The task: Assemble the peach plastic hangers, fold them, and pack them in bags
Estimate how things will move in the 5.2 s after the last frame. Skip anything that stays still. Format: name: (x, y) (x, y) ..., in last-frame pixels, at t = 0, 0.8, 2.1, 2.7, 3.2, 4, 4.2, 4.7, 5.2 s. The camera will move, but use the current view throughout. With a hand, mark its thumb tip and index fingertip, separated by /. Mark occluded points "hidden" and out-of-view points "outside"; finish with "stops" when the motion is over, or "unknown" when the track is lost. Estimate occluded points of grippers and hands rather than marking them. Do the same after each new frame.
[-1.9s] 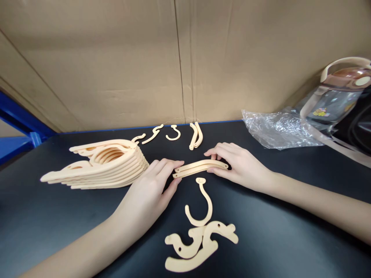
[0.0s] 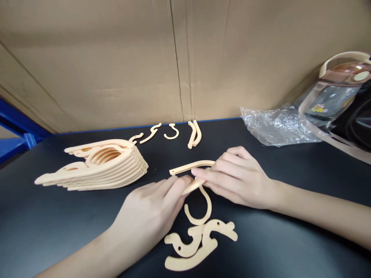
peach curved hanger arm: (190, 188) (171, 183) (173, 195) (171, 193) (170, 197) stops
peach hanger hook: (206, 205) (204, 208) (208, 163) (207, 164) (209, 160) (208, 161) (207, 163) (208, 162) (208, 160)
left hand: (188, 192)/(187, 189) (175, 182)/(177, 184) (189, 202)/(197, 198) (191, 202)/(196, 194) (193, 202)/(194, 195) (196, 202)/(197, 191) (196, 202)/(197, 193) (197, 207)/(198, 197) (196, 201)/(196, 194)
right hand: (207, 178)/(194, 172) (217, 205)/(204, 199) (207, 180)/(194, 161) (204, 178)/(193, 161) (205, 173)/(197, 150) (205, 174)/(194, 151) (206, 177)/(193, 154) (205, 178)/(194, 154) (206, 172)/(194, 149)

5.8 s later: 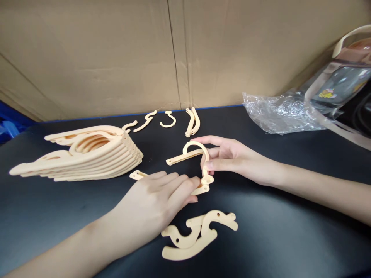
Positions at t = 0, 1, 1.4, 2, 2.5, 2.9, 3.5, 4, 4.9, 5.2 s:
peach curved hanger arm: (170, 187) (167, 187) (165, 189) (164, 189) (162, 192) (168, 186) (149, 205) (148, 209) (153, 210) (155, 208)
peach curved hanger arm: (194, 154) (194, 154) (194, 154) (194, 154) (194, 154) (223, 172) (219, 163) (211, 178) (213, 180) (214, 180)
peach hanger hook: (205, 154) (207, 149) (208, 147) (206, 150) (186, 138) (180, 140) (176, 142) (181, 148) (183, 151) (183, 148)
left hand: (195, 192)/(197, 186) (194, 192)/(192, 185) (195, 191)/(193, 184) (192, 190)/(193, 182) (178, 182)/(184, 173) (179, 178)/(185, 161) (181, 174)/(188, 164) (182, 166)/(192, 175) (188, 179)/(199, 187) (184, 175)/(198, 173)
right hand: (203, 166)/(188, 141) (202, 165)/(192, 140) (204, 165)/(196, 138) (204, 167)/(192, 139) (214, 147)/(210, 142) (220, 145)/(217, 148) (212, 165)/(217, 167) (200, 183)/(202, 180) (205, 177)/(209, 188) (202, 181)/(206, 186)

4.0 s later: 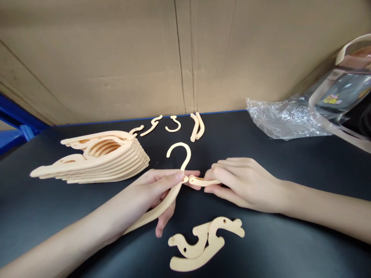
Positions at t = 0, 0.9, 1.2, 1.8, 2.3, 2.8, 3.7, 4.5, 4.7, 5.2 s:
peach curved hanger arm: (157, 212) (163, 213) (164, 211) (167, 210) (177, 208) (197, 212) (211, 184) (207, 185) (210, 184) (212, 181)
peach curved hanger arm: (217, 182) (220, 185) (220, 184) (221, 190) (207, 152) (196, 154) (206, 157) stops
peach hanger hook: (187, 152) (190, 156) (190, 152) (194, 154) (199, 158) (190, 160) (207, 165) stops
peach notched hanger end piece: (214, 240) (214, 240) (214, 240) (214, 240) (214, 240) (214, 240) (214, 240) (196, 208) (170, 186) (175, 190)
left hand: (189, 170)/(198, 179) (196, 183)/(206, 191) (192, 179)/(205, 178) (197, 185)/(203, 193) (198, 192)/(193, 225) (205, 212)/(207, 212) (194, 201)/(207, 184) (185, 209)/(210, 205) (186, 187)/(179, 188) (189, 187)/(174, 199)
right hand: (207, 188)/(208, 185) (212, 181)/(216, 192) (209, 186)/(212, 190) (208, 194)/(219, 196) (209, 178)/(210, 171) (207, 183)/(207, 177) (222, 158)/(210, 156) (214, 168)/(206, 172) (209, 182)/(204, 179) (209, 194)/(204, 185)

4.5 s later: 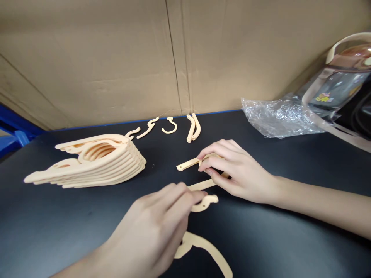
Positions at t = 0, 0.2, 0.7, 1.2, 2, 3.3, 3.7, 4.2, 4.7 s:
peach curved hanger arm: (203, 185) (206, 184) (207, 181) (209, 180) (209, 181) (209, 184) stops
peach curved hanger arm: (201, 159) (201, 159) (201, 158) (200, 157) (201, 158) (200, 164) (199, 164) (198, 165) (199, 168)
peach notched hanger end piece: (191, 208) (166, 187) (171, 192) (170, 193) (174, 194) (176, 192) (179, 194) stops
left hand: (180, 210)/(205, 205) (181, 189)/(174, 190) (184, 188)/(170, 200) (190, 192)/(169, 200) (190, 192)/(176, 200) (193, 197)/(171, 205) (192, 196)/(173, 206) (188, 197)/(176, 206) (191, 197)/(173, 206)
right hand: (210, 169)/(202, 173) (204, 183)/(200, 180) (204, 194)/(200, 186) (207, 193)/(199, 184) (206, 196)/(198, 185) (205, 199)/(198, 191) (204, 200)/(199, 192) stops

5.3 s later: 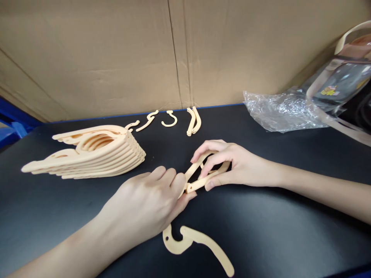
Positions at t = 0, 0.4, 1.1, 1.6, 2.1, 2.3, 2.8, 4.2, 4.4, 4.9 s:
peach curved hanger arm: (210, 178) (209, 178) (212, 199) (203, 200) (195, 189) (192, 194) (176, 172) (175, 155) (175, 154) (173, 152)
peach curved hanger arm: (199, 161) (199, 162) (207, 147) (210, 148) (209, 167) (211, 173) (197, 185) (190, 195) (191, 196) (191, 201)
peach hanger hook: (202, 164) (203, 165) (202, 153) (200, 154) (198, 170) (198, 173) (188, 170) (189, 165) (189, 165) (185, 167)
peach notched hanger end piece: (181, 191) (181, 190) (199, 183) (191, 185) (190, 173) (189, 175) (185, 164) (187, 150) (187, 150) (182, 150)
peach notched hanger end piece: (188, 234) (188, 234) (188, 234) (188, 234) (188, 234) (188, 234) (188, 234) (188, 234) (185, 239) (244, 204)
left hand: (187, 189)/(173, 196) (188, 189)/(172, 197) (167, 198)/(193, 200) (188, 204)/(195, 188) (171, 168)/(173, 164) (176, 171)/(177, 160) (179, 171)/(184, 157) (183, 181)/(188, 156) (179, 175)/(187, 155) (168, 175)/(180, 157)
right hand: (205, 192)/(204, 184) (204, 192)/(202, 183) (209, 153)/(197, 152) (208, 154)/(197, 150) (206, 158)/(193, 153) (207, 159)/(193, 155) (205, 166)/(196, 163) (203, 230)/(204, 207) (200, 261)/(216, 236) (252, 195)/(269, 203)

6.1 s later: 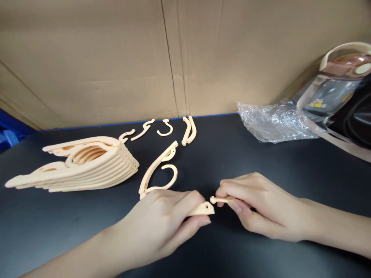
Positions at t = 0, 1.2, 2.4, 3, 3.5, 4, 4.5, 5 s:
peach curved hanger arm: (155, 164) (162, 164) (163, 168) (164, 167) (167, 168) (168, 167) (174, 161) (175, 177)
peach curved hanger arm: (180, 209) (186, 212) (183, 211) (184, 214) (187, 216) (191, 215) (203, 225) (206, 221)
peach hanger hook: (173, 178) (179, 180) (179, 181) (180, 181) (181, 181) (183, 177) (192, 171) (203, 191)
peach notched hanger end piece: (162, 160) (171, 161) (174, 164) (175, 164) (178, 165) (178, 165) (182, 155) (184, 169)
peach notched hanger end piece: (233, 201) (225, 213) (224, 209) (224, 213) (224, 221) (213, 188) (209, 208) (221, 210)
left hand: (204, 215)/(199, 222) (211, 222)/(197, 226) (210, 219)/(213, 212) (211, 224)/(210, 220) (211, 225)/(209, 221) (197, 222)/(209, 224) (213, 247)/(214, 233) (168, 165)/(180, 166)
right hand: (229, 205)/(241, 213) (221, 217)/(229, 219) (224, 212)/(232, 221) (221, 221)/(231, 220) (217, 227)/(230, 223) (223, 215)/(216, 188) (227, 267)/(215, 225) (242, 214)/(217, 216)

